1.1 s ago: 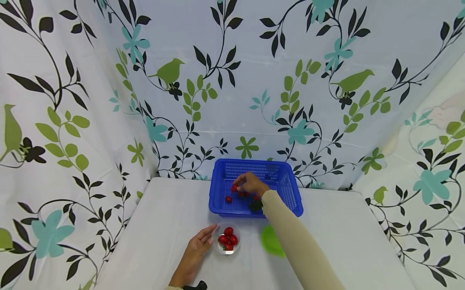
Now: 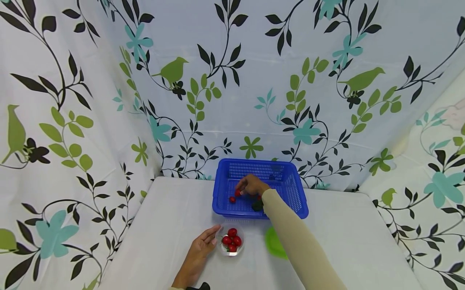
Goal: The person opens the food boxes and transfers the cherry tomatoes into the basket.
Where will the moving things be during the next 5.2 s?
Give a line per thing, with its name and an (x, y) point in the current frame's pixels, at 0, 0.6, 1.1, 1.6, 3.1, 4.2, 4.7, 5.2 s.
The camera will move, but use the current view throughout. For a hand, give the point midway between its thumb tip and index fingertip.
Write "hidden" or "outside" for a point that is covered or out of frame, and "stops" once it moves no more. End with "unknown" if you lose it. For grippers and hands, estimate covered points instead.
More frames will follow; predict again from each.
red cherry tomato: (232, 232) (232, 232) (232, 232) (232, 232) (232, 232) (226, 236) stops
right hand: (235, 191) (238, 194) (237, 181) (235, 180) (226, 228) (224, 233) (221, 234) (218, 236)

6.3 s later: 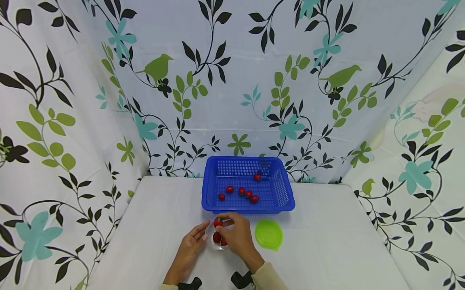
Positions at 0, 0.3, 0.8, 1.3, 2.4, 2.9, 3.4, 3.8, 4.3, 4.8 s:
red cherry tomato: (218, 223) (220, 217) (221, 205) (223, 192) (227, 183) (228, 183) (229, 184) (230, 186) (231, 187) (233, 190)
right hand: (213, 221) (215, 215) (217, 203) (220, 189) (223, 182) (224, 183) (226, 183) (227, 185) (229, 188) (230, 189)

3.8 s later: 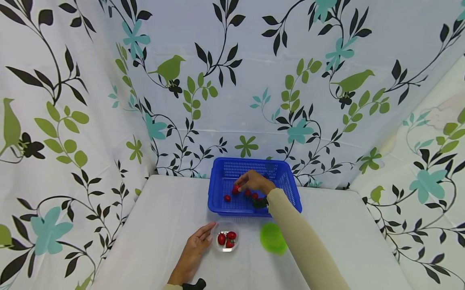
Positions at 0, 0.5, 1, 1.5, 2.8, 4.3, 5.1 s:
red cherry tomato: (237, 188) (238, 189) (240, 192) (238, 191) (243, 198) stops
right hand: (233, 187) (235, 189) (237, 191) (235, 190) (235, 177) (218, 230) (213, 237)

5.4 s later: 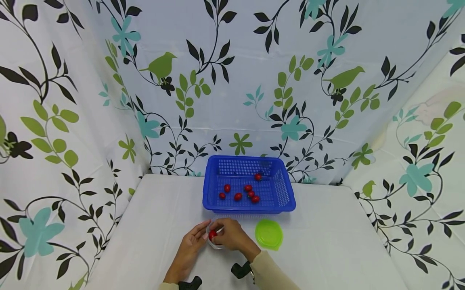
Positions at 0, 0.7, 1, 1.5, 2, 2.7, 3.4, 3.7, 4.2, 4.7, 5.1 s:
red cherry tomato: (212, 235) (213, 236) (214, 234) (220, 227) (222, 222) (228, 209) (236, 194) (240, 188) (244, 184) (247, 180) (248, 177)
right hand: (207, 235) (207, 237) (209, 235) (215, 228) (217, 222) (224, 207) (231, 193) (235, 188) (240, 183) (243, 180) (244, 177)

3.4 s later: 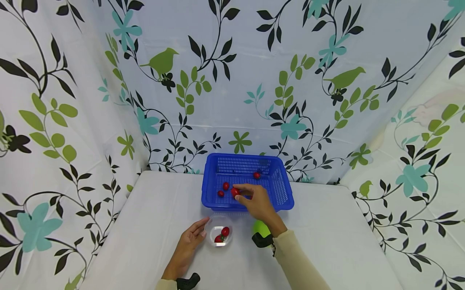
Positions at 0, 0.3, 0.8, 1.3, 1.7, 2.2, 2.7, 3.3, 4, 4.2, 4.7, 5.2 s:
red cherry tomato: (235, 192) (239, 186) (244, 182) (246, 179) (247, 175) (248, 171) (250, 168) (253, 167) (255, 168) (256, 169) (255, 175) (256, 181)
right hand: (230, 191) (234, 186) (239, 181) (243, 178) (243, 175) (244, 170) (247, 167) (250, 166) (251, 167) (252, 168) (253, 174) (253, 181)

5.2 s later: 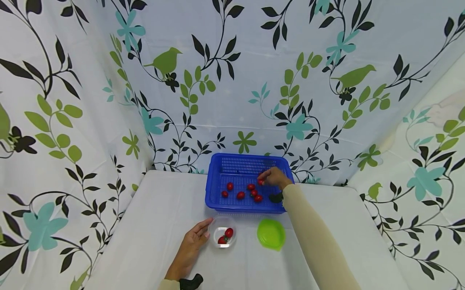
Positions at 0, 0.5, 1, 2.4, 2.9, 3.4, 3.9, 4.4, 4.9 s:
red cherry tomato: (222, 241) (222, 241) (222, 241) (222, 241) (222, 241) (216, 239) (215, 233) stops
right hand: (257, 182) (257, 185) (257, 186) (227, 203) (216, 227) (212, 235) (212, 231) stops

